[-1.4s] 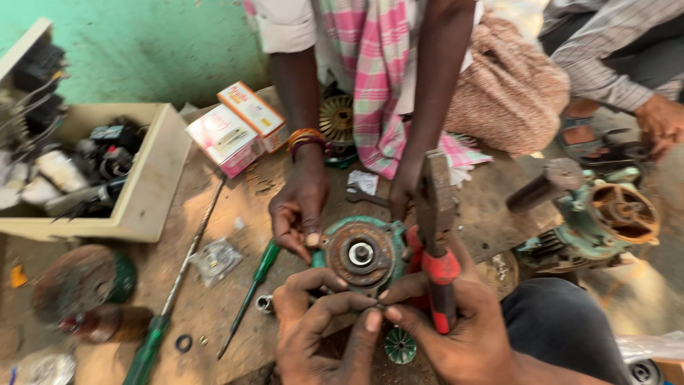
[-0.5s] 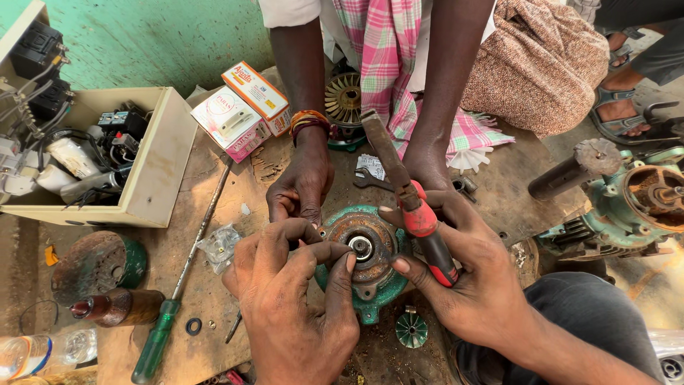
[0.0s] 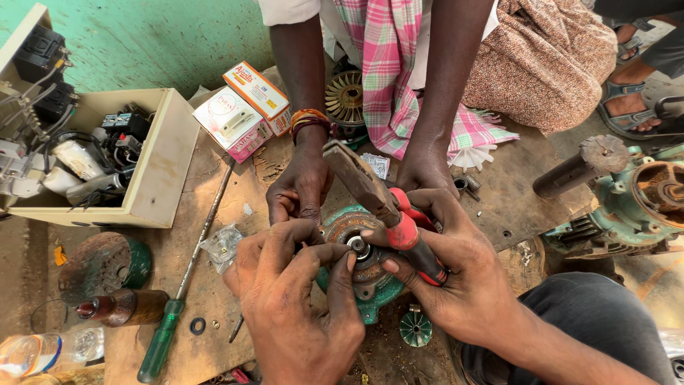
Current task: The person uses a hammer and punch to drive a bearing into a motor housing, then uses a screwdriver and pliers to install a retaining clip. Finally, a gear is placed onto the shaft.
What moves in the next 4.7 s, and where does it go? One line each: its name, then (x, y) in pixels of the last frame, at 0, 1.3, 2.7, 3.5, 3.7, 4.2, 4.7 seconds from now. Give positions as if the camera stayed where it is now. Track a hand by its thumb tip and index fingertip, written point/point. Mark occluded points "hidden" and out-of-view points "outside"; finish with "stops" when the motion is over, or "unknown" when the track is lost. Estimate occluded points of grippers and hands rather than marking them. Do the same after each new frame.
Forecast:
red-handled pliers: (395, 219) (391, 229) (449, 275) (443, 273) (443, 277) (433, 309) (443, 283)
left hand: (349, 267)/(338, 253) (358, 266)/(349, 256) (373, 276)/(357, 267) (370, 280)/(352, 263) (369, 279)/(352, 258) stops
right hand: (383, 268)/(371, 230) (387, 267)/(375, 233) (496, 347)/(464, 258) (525, 357)/(464, 257) (519, 362)/(457, 262) outside/(445, 306) (459, 359)/(473, 266)

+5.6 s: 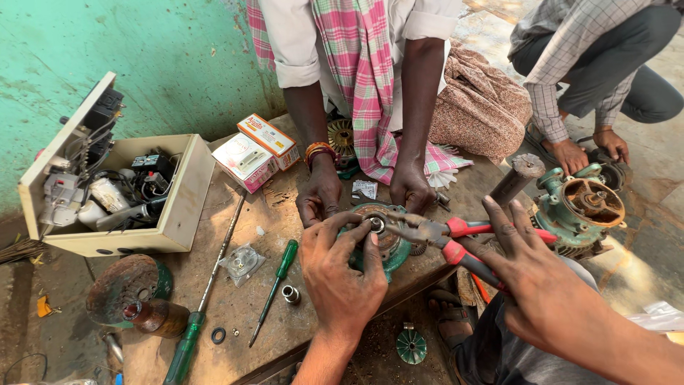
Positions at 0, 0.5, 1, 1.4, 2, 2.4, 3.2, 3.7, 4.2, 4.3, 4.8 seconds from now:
red-handled pliers: (449, 237) (452, 235) (475, 232) (474, 211) (492, 223) stops
small brass impeller gear: (417, 248) (417, 248) (417, 248) (417, 248) (417, 248) (417, 248) (425, 215) (386, 230) (389, 247) stops
left hand: (372, 236)/(368, 228) (372, 234)/(366, 229) (356, 227)/(350, 223) (329, 225)/(324, 223) (346, 264)/(332, 255) (341, 267)/(332, 258) (343, 237)/(341, 235) (338, 237)/(336, 239) (372, 271)/(360, 261) (374, 269)/(358, 257) (374, 257)/(361, 251)
right hand: (514, 302)/(469, 238) (504, 293)/(462, 236) (471, 252)/(477, 242) (462, 229)/(484, 210) (446, 266)/(440, 247) (450, 279)/(445, 255) (464, 199)/(405, 194) (399, 252)/(382, 198) (400, 259)/(382, 220) (404, 256)/(384, 222) (404, 270)/(387, 219)

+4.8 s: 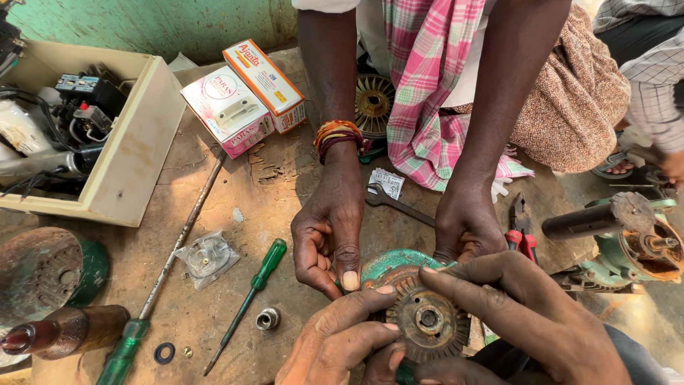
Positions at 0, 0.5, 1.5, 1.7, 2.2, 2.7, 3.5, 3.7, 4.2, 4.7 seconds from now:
small brass impeller gear: (427, 319) (426, 314) (429, 299) (471, 283) (468, 266) (457, 266) (451, 268) (448, 268) (443, 270) (438, 275)
small metal shaft key: hidden hidden hidden hidden hidden (400, 314) (415, 310) stops
left hand: (401, 338)/(384, 326) (397, 333)/(384, 324) (345, 325)/(341, 305) (336, 330)/(329, 308) (372, 327)/(361, 318) (395, 326)/(388, 307) (412, 328)/(405, 311) stops
right hand: (442, 369)/(429, 279) (432, 368)/(428, 271) (434, 344)/(453, 263) (476, 343)/(484, 257) (516, 325)/(463, 250) (515, 308)/(448, 250) (525, 305)/(442, 252) (524, 303)/(443, 251) (525, 306)/(437, 250) (517, 319)/(435, 254)

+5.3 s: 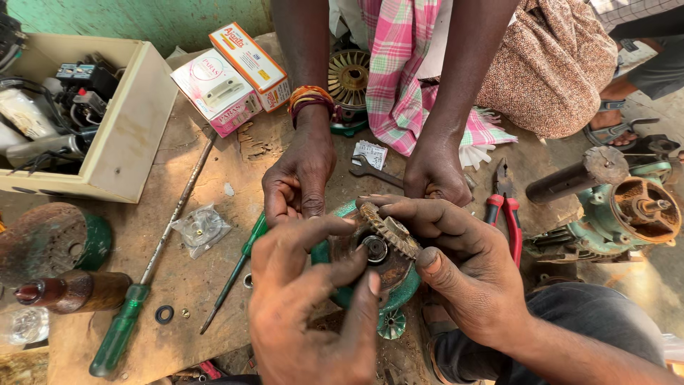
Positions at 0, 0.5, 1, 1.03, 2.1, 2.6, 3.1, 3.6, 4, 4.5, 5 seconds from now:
red-handled pliers: (503, 205) (503, 205) (503, 205) (503, 205) (503, 205) (503, 205) (503, 205) (503, 205) (503, 205) (503, 205) (523, 232)
small brass impeller gear: (391, 231) (386, 244) (379, 251) (377, 250) (372, 282) (363, 277) (390, 265) (370, 210) (471, 237) (436, 240) (436, 240)
left hand: (370, 283)/(365, 268) (382, 303)/(365, 273) (386, 331)/(364, 272) (385, 332)/(362, 268) (333, 291)/(321, 256) (328, 293)/(318, 252) (338, 281)/(325, 233) (386, 243)/(378, 221) (235, 267)/(222, 263) (275, 324)/(266, 319) (268, 311)/(265, 303)
right hand: (427, 256)/(389, 208) (413, 275)/(389, 216) (380, 306)/(384, 228) (379, 307)/(383, 228) (387, 285)/(379, 249) (394, 292)/(368, 248) (426, 287)/(396, 238) (394, 250)/(385, 186) (455, 245)/(474, 231) (471, 219)/(519, 204) (522, 200)/(511, 207)

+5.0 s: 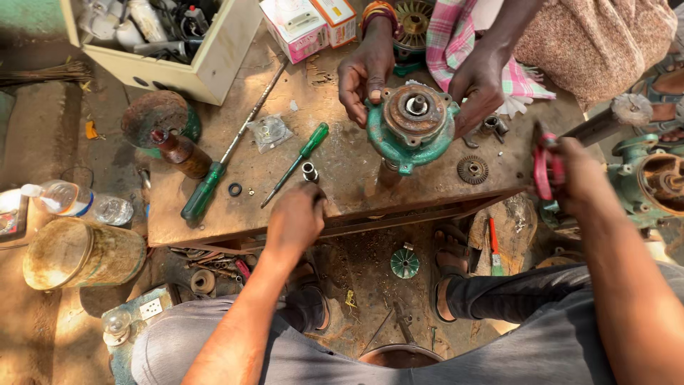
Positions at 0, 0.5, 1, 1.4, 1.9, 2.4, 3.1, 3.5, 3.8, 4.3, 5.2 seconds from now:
red-handled pliers: (545, 160) (562, 181) (548, 196) (516, 199) (411, 263) (353, 232) (359, 214) (348, 219) (334, 222) (343, 211) (330, 219)
left hand: (321, 200)/(319, 196) (389, 231)/(386, 226) (436, 180)/(433, 178) (364, 213)/(362, 207) (316, 194)/(310, 191) (307, 206)/(303, 198) (299, 176)/(291, 169) (285, 190)/(266, 175) (279, 186)/(262, 171) (314, 200)/(312, 195) (297, 201)/(294, 197)
right hand: (548, 142)/(538, 155) (530, 223)/(545, 192) (510, 223)/(519, 217) (481, 231)/(486, 228) (416, 299)/(410, 281) (363, 258)/(364, 252) (358, 241)/(362, 243) (362, 243)/(356, 237) (351, 243)/(347, 243) (359, 232)/(355, 237) (346, 241)/(345, 242)

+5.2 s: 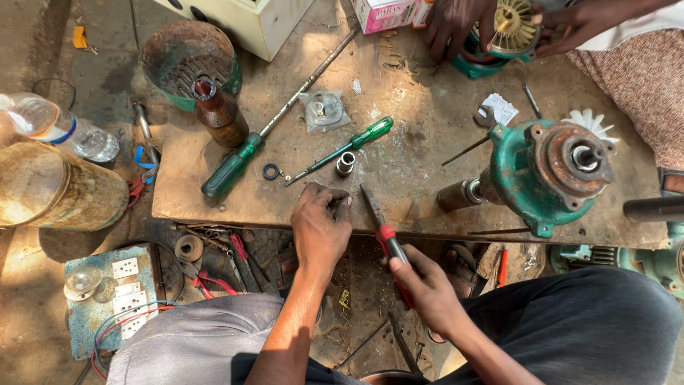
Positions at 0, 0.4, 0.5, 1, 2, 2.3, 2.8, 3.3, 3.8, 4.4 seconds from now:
red-handled pliers: (387, 237) (394, 234) (384, 236) (389, 233) (433, 178) stops
small metal shaft key: (348, 197) (348, 195) (350, 196) hidden hidden hidden (588, 149) (581, 170) stops
left hand: (345, 203)/(342, 197) (345, 203)/(341, 198) (345, 202)/(341, 197) (348, 200)/(345, 197) (409, 248)/(412, 262) (508, 186)/(496, 194) (568, 146)/(560, 141) (596, 199)/(560, 111) (582, 214)/(534, 117) (588, 210)/(533, 125)
right hand: (397, 265)/(388, 263) (398, 265)/(393, 264) (394, 263)/(389, 267) (398, 260)/(389, 260) (480, 283)/(493, 273) (633, 191)/(667, 188) (592, 166)/(607, 142) (588, 177)/(593, 165) (587, 178)/(594, 163) (586, 177)/(595, 159)

